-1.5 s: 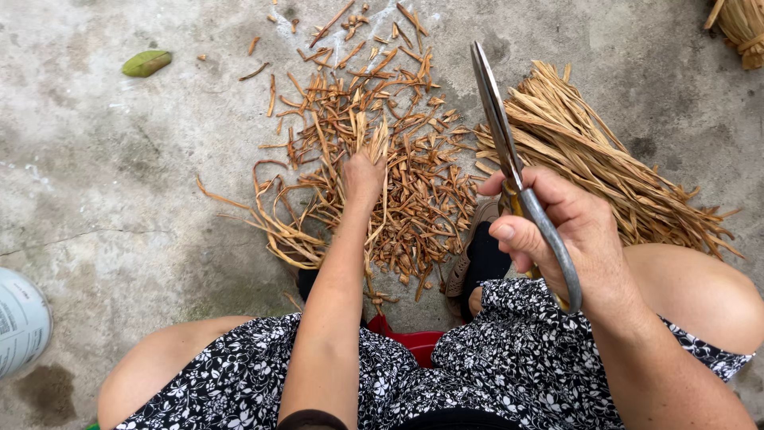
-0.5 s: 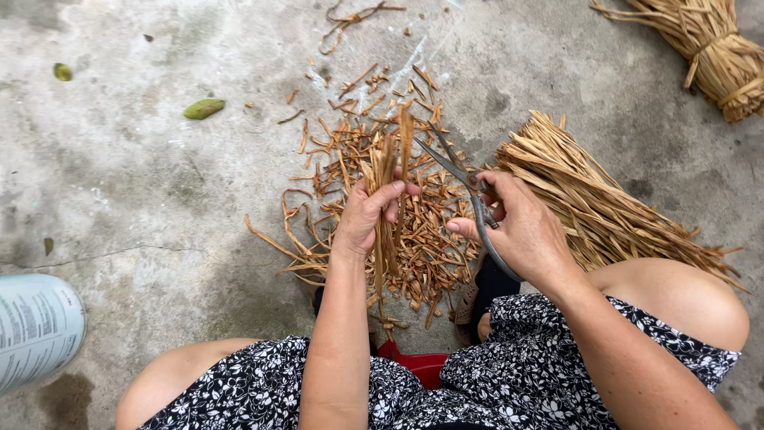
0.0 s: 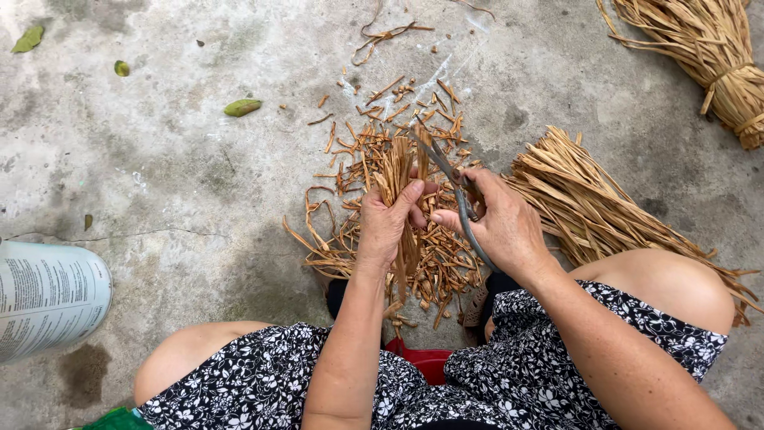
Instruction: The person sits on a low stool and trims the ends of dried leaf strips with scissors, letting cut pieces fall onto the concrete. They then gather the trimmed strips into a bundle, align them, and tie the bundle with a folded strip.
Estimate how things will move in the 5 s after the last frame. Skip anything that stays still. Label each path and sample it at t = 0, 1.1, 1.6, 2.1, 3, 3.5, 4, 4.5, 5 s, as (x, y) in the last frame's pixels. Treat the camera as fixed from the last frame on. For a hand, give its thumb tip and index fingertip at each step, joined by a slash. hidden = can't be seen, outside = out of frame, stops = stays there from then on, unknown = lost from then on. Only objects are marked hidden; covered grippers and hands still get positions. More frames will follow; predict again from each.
metal scissors: (458, 186) (500, 159) (526, 177) (509, 198) (452, 189) (460, 198) (524, 181) (518, 193) (500, 163)
handful of dried leaf strips: (400, 209) (319, 195) (322, 202) (372, 251) (386, 200) (400, 201) (276, 175) (384, 232) (390, 203)
left hand: (418, 182)/(419, 174) (326, 167)/(322, 150) (356, 168)/(349, 172) (403, 231)/(388, 228) (406, 183)/(408, 178) (421, 187)/(422, 184) (307, 149)/(277, 142) (417, 213)/(410, 205) (403, 185)/(401, 178)
right hand: (433, 221)/(465, 178) (473, 187)/(484, 171) (497, 203)/(509, 183) (484, 222)/(497, 194) (429, 222)/(461, 180) (436, 212)/(454, 193) (494, 202)/(504, 187) (491, 213)/(501, 195) (472, 180)/(480, 164)

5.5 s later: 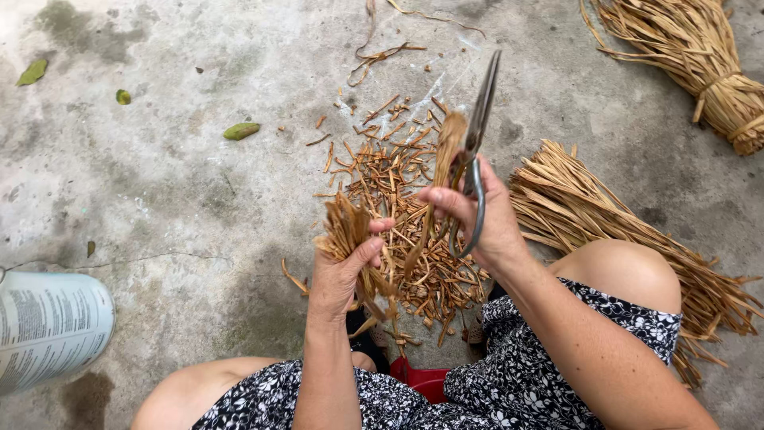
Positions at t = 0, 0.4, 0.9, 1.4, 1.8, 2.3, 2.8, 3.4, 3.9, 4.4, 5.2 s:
metal scissors: (470, 159) (428, 202) (448, 186) (462, 177) (460, 180) (423, 217) (413, 222) (497, 175) (507, 182) (501, 192) (455, 187)
handful of dried leaf strips: (356, 251) (384, 243) (388, 243) (392, 247) (390, 249) (371, 237) (370, 236) (184, 301) (285, 250) (363, 291) (381, 250)
left hand: (380, 245)/(379, 228) (400, 229)/(399, 222) (403, 232)/(400, 222) (414, 240)/(412, 226) (407, 238)/(406, 226) (376, 220)/(377, 210) (380, 220)/(377, 212) (150, 297)/(136, 277) (313, 219)/(304, 224) (388, 266)/(378, 260) (411, 249)/(410, 229)
right hand: (433, 192)/(446, 164) (408, 243)/(405, 199) (419, 225)/(427, 182) (432, 214)/(439, 180) (427, 217)/(438, 180) (403, 258)/(419, 205) (398, 263)/(413, 213) (481, 182)/(472, 184) (491, 196)/(483, 192) (480, 209)/(477, 204) (425, 221)/(431, 193)

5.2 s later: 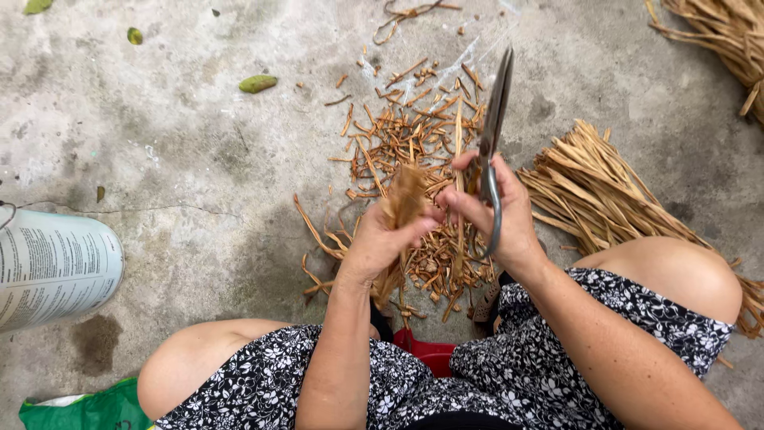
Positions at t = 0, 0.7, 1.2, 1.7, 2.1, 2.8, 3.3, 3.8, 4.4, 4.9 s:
metal scissors: (486, 161) (468, 198) (473, 195) (526, 185) (524, 202) (511, 174) (466, 186) (448, 185) (444, 195) (483, 153)
handful of dried leaf strips: (400, 221) (376, 211) (354, 211) (266, 199) (371, 240) (289, 129) (277, 162) (350, 173) (359, 208) (360, 173)
left hand: (431, 223)/(431, 202) (396, 192)/(395, 179) (378, 189)/(377, 179) (288, 173)/(275, 161) (412, 203)/(404, 197) (306, 78)/(295, 68) (307, 146)/(303, 129) (382, 176)/(381, 172) (392, 229)/(392, 208) (399, 177)/(394, 174)
right hand: (449, 194)/(458, 166) (444, 228)/(450, 189) (453, 220)/(457, 205) (499, 207)/(498, 193) (497, 227)/(497, 207) (483, 193)/(484, 183) (441, 211)/(445, 184) (436, 224)/(436, 191) (439, 237)/(446, 184) (445, 183)/(450, 139)

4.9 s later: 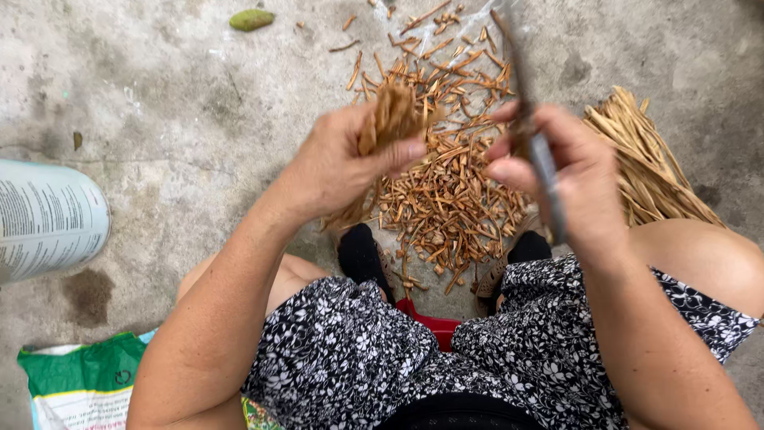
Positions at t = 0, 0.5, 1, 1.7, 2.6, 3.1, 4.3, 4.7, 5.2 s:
metal scissors: (529, 129) (472, 162) (617, 67) (460, 214) (546, 143) (499, 155) (468, 179) (468, 175) (455, 179)
handful of dried leaf strips: (376, 143) (449, 89) (569, 93) (393, 158) (303, 74) (345, 112) (344, 116) (349, 114) (351, 113)
left hand: (423, 151)/(415, 145) (476, 77)/(494, 81) (432, 83)/(499, 137) outside (293, 24)/(352, 33) (364, 98)/(400, 113) (368, 100)/(387, 122) (365, 95)/(383, 123) (385, 112)/(379, 124)
right hand: (479, 164)/(489, 108) (420, 164)/(443, 94) (511, 107)/(566, 58) (422, 251)/(421, 222) (515, 182)/(528, 127) (491, 192)/(481, 150) (452, 223)/(451, 178) (449, 216)/(452, 171) (441, 224)/(450, 172)

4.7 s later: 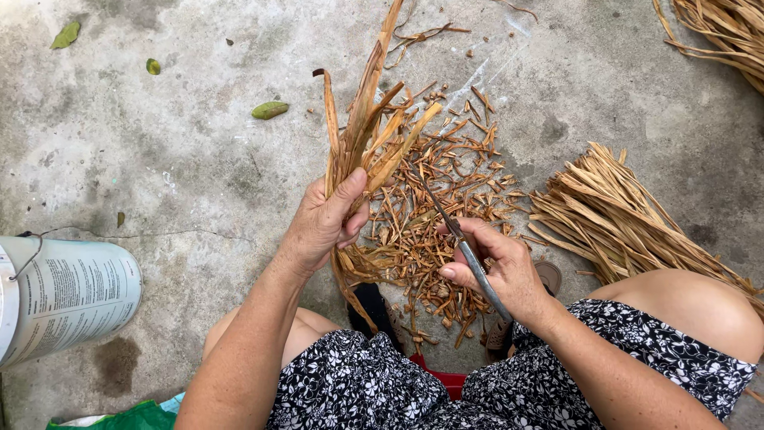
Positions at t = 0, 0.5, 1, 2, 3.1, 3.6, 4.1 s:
metal scissors: (456, 233) (445, 238) (448, 238) (458, 233) (449, 219) (485, 214) (441, 240)
handful of dried leaf strips: (347, 191) (349, 190) (354, 191) (344, 191) (309, 232) (283, 232) (269, 226)
left hand: (359, 176)/(377, 196) (377, 188)/(374, 196) (385, 192)/(382, 188) (368, 183)/(376, 177) (305, 241)/(331, 246) (275, 241)/(302, 245) (254, 216)/(299, 241)
right hand: (442, 271)/(442, 230) (436, 278)/(441, 231) (438, 272)/(448, 227) (442, 264)/(444, 233) (461, 232)/(423, 226) (472, 234)/(459, 226) (436, 255)/(424, 259)

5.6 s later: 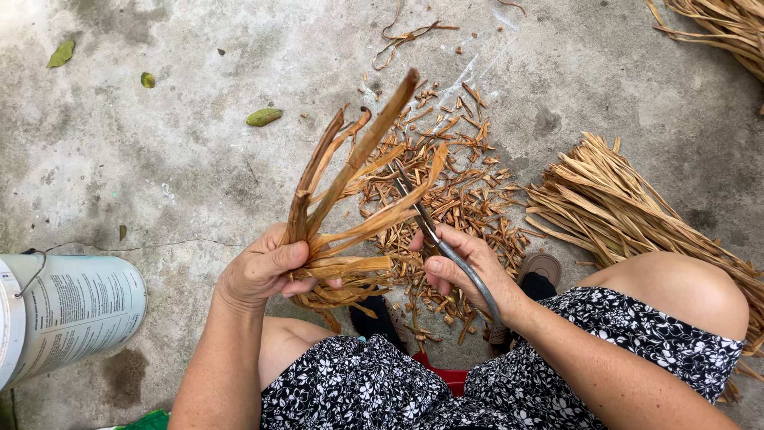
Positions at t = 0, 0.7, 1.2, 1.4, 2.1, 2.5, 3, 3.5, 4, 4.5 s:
metal scissors: (432, 238) (444, 243) (499, 193) (477, 228) (473, 217) (493, 224) (475, 225) (473, 225) (519, 200) (453, 207)
handful of dried leaf strips: (308, 242) (318, 248) (323, 254) (329, 261) (362, 260) (355, 219) (360, 202) (383, 221) (338, 205) (341, 172)
left hand: (299, 250)/(328, 263) (319, 260)/(334, 277) (327, 271)/(322, 292) (345, 279)/(330, 299) (379, 271)/(375, 292) (365, 222)/(362, 253) (371, 201)/(378, 222) (399, 221)/(383, 251) (329, 177)/(380, 196) (336, 142)/(376, 151)
right hand: (425, 260)/(415, 248) (428, 273)/(427, 250) (481, 209)/(469, 204) (477, 255)/(459, 234) (470, 246)/(466, 244) (474, 251)/(476, 219) (459, 259)/(466, 222) (455, 260)/(463, 227) (498, 215)/(491, 199) (430, 250)/(440, 203)

